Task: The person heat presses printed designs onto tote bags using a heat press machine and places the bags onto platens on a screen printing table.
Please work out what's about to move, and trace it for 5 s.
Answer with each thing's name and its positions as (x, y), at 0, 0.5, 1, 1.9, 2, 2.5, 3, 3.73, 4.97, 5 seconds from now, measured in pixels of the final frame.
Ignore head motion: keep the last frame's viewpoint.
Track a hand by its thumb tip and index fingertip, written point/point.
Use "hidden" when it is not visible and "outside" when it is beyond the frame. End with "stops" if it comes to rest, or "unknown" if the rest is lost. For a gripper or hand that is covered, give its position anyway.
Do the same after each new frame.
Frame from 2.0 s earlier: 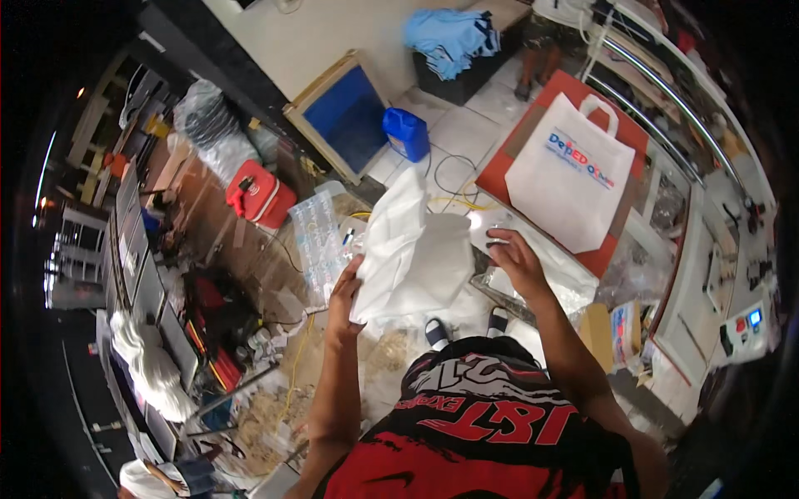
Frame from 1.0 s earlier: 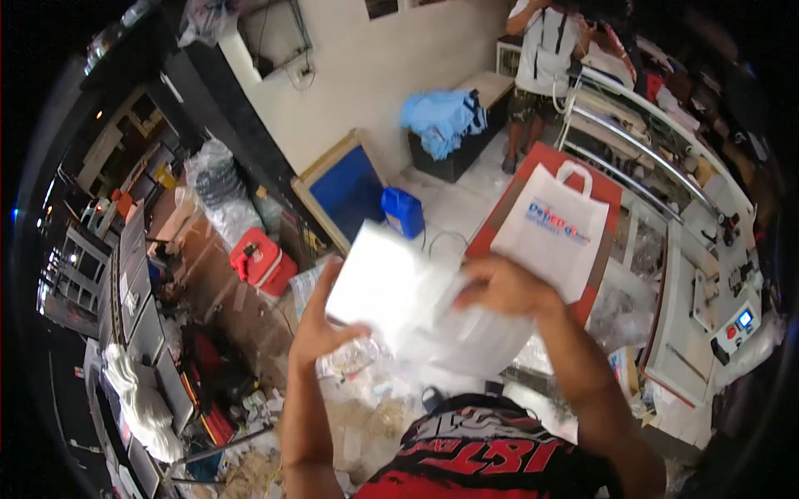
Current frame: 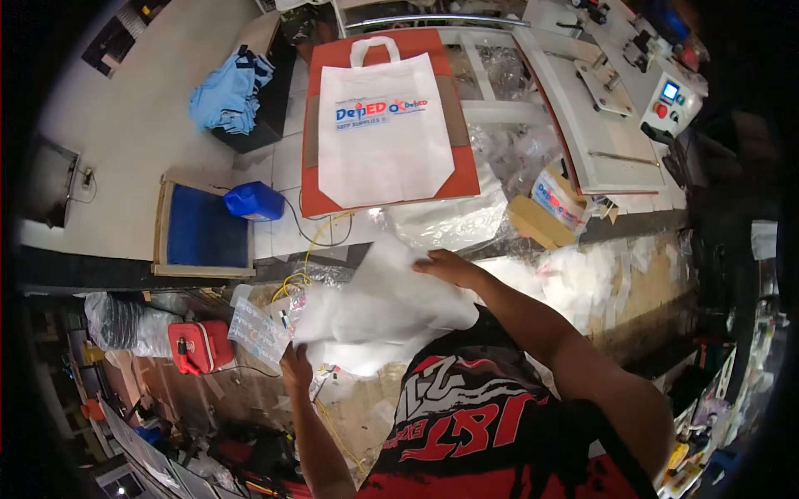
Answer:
white tote bag: (356, 314) (342, 399) (308, 339) (276, 325) (275, 321) (288, 351) (350, 292) (362, 284) (336, 250) (336, 259)
left hand: (303, 347)/(295, 340) (289, 392)/(297, 395) (274, 372)/(284, 365) (233, 371)/(235, 354) (235, 366)/(237, 349) (258, 345)/(216, 336) (274, 302)/(296, 284) (266, 261)/(260, 270) (241, 325)/(253, 316) (247, 327)/(260, 321)
right hand: (415, 271)/(423, 268) (486, 204)/(486, 203) (419, 253)/(411, 267) (320, 244)/(313, 238) (326, 241)/(319, 226) (294, 269)/(289, 258) (347, 213)/(347, 205) (408, 180)/(409, 163) (367, 135)/(363, 135) (365, 142)/(361, 142)

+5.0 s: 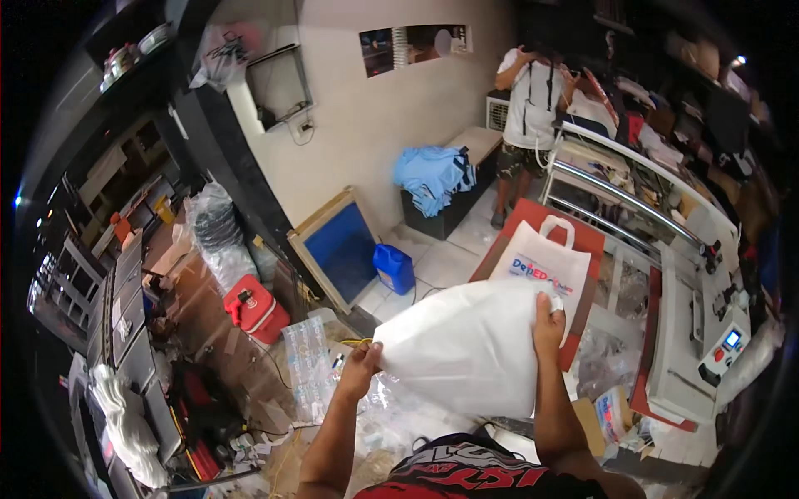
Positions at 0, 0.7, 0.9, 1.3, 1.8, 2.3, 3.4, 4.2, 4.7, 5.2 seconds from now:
white tote bag: (472, 347) (430, 350) (443, 344) (525, 302) (540, 318) (544, 280) (534, 293) stops
left hand: (369, 338)/(378, 343) (336, 316)/(345, 327) (343, 307)/(348, 312) (474, 299)/(472, 292) (494, 257)/(489, 226) (508, 256)/(516, 240) (501, 311)/(525, 272) (518, 309)/(538, 278) (513, 309)/(536, 280) (518, 292)/(532, 278)
right hand: (539, 294)/(534, 292) (503, 313)/(507, 305) (536, 291)/(537, 289) (622, 267)/(620, 257) (605, 291)/(620, 277) (586, 287)/(584, 277) (553, 326)/(565, 288) (546, 307)/(550, 287) (548, 315)/(552, 286) (559, 298)/(556, 287)

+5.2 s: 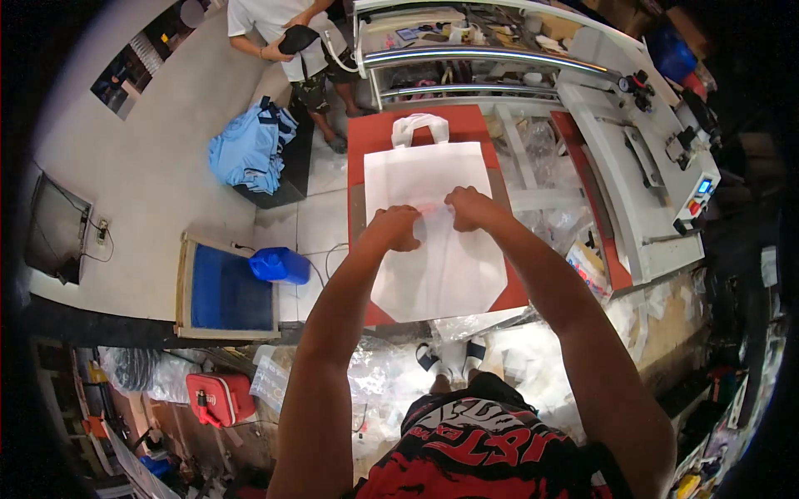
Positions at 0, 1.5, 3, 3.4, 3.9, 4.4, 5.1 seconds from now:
clear DepEd logo transfer film: hidden (570, 272) (568, 310) (565, 261) (551, 248) (479, 199) (432, 215)
left hand: (413, 246)/(418, 214) (424, 442)/(421, 439) (426, 261)/(436, 214) (430, 275)/(444, 218) (444, 269)/(462, 222) (435, 242)/(429, 189) (384, 224)/(375, 212)
right hand: (465, 218)/(452, 205) (574, 283)/(583, 263) (593, 311)/(591, 304) (593, 254)/(590, 245) (584, 241)/(581, 232) (504, 182)/(496, 172) (468, 241)/(472, 218)

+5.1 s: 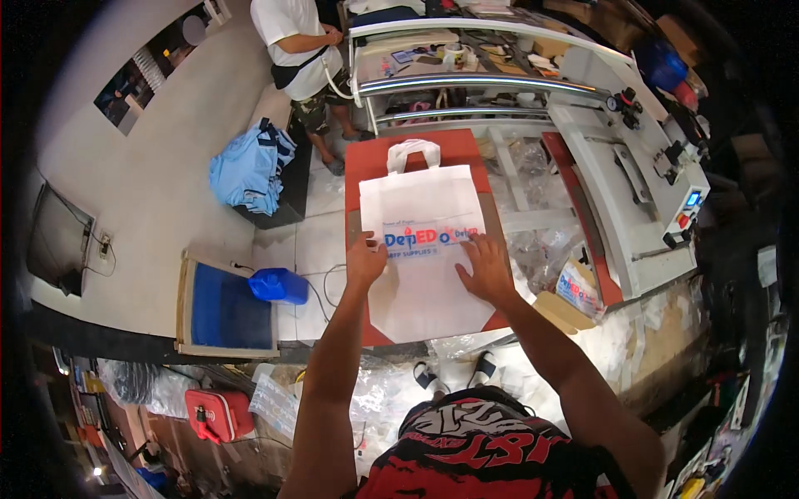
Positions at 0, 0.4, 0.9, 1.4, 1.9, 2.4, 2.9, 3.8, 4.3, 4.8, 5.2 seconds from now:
white tote bag: (480, 297) (480, 297) (480, 297) (480, 297) (480, 297) (480, 297) (480, 297) (480, 297) (480, 297) (480, 297) (507, 299)
sliding heat press head with control panel: (637, 181) (637, 181) (637, 181) (637, 181) (631, 181) (544, 204) (442, 219) (420, 220) stops
clear transfer backing film: hidden hidden hidden hidden hidden (629, 219) (629, 219) (620, 221) (592, 302) hidden hidden
left hand: (382, 248)/(372, 236) (382, 278)/(382, 250) (383, 278)/(383, 252) (303, 338)/(295, 321) (372, 433)/(366, 427) (425, 444)/(418, 441) (458, 475)/(458, 476) (488, 434)/(482, 430) (520, 445)/(520, 447) (537, 482)/(533, 481) outside
right hand: (462, 264)/(466, 242) (465, 268)/(474, 242) (466, 268)/(474, 243) (625, 245)/(641, 235) (650, 223)/(657, 216) (581, 263)/(581, 243) (461, 282)/(456, 262) (640, 209)/(640, 198) (615, 334)/(609, 331) (537, 344)/(545, 341) (519, 285)/(526, 276)

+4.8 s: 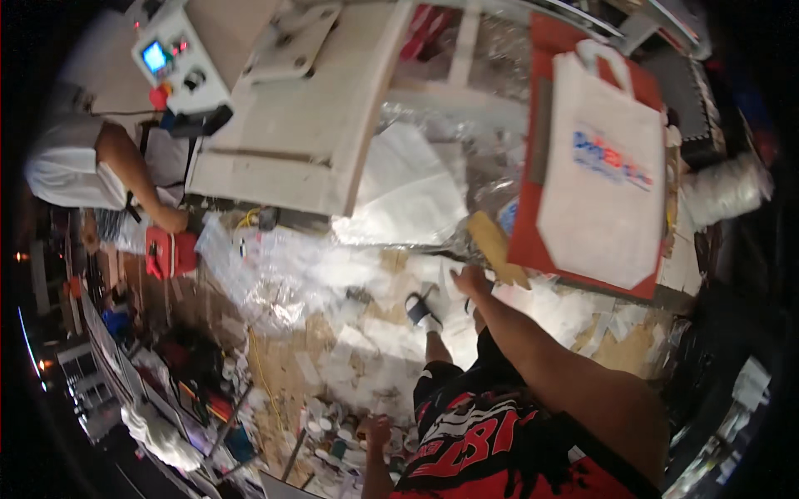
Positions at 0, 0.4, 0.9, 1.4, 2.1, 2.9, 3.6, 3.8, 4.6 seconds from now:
white tote bag: (402, 187) (436, 203) (392, 283) (406, 291) (356, 304) (299, 259) (327, 290) (296, 294) (278, 371)
left hand: (389, 425)/(387, 421) (403, 462)/(399, 462) (398, 345)/(382, 304) (315, 320)/(297, 250) (206, 367)/(220, 325) (236, 322)/(246, 303) (242, 334)/(265, 334) (231, 335)/(250, 331) (284, 405)/(261, 393)
right hand: (448, 272)/(463, 273) (461, 194)/(474, 188) (454, 307)/(445, 299) (679, 278)/(664, 241) (463, 244)/(462, 199) (372, 199)/(420, 150) (347, 292)/(380, 243) (396, 298)/(397, 233) (483, 493)/(339, 317)

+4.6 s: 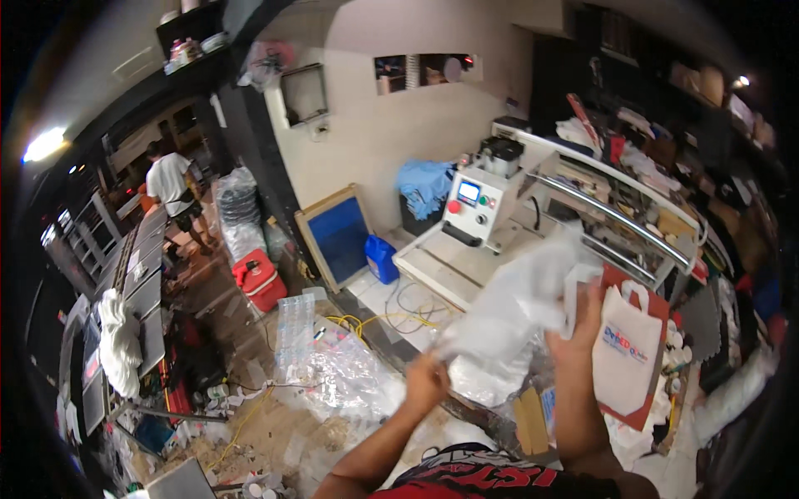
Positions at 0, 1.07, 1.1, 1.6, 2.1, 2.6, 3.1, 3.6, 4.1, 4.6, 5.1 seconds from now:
white tote bag: (518, 306) (464, 348) (468, 343) (467, 358) (496, 337) (599, 371) (629, 349) (624, 351) stops
left hand: (446, 362)/(445, 345) (409, 328)/(409, 346) (414, 328)/(413, 345) (432, 342)/(438, 354) (437, 319)/(439, 326) (572, 325)/(572, 288) (598, 330)/(606, 316) (599, 345)/(605, 332) (595, 374)/(616, 338) (584, 372)/(612, 334) (598, 364)/(615, 329)
right hand: (590, 288)/(572, 271) (513, 341)/(512, 340) (518, 335)/(515, 334) (490, 349)/(492, 349) (556, 329)/(547, 336) (654, 358)/(670, 343) (658, 363)/(659, 355) (642, 368)/(647, 358) (620, 374)/(633, 349) (627, 394)/(642, 353) (630, 371)/(639, 348)

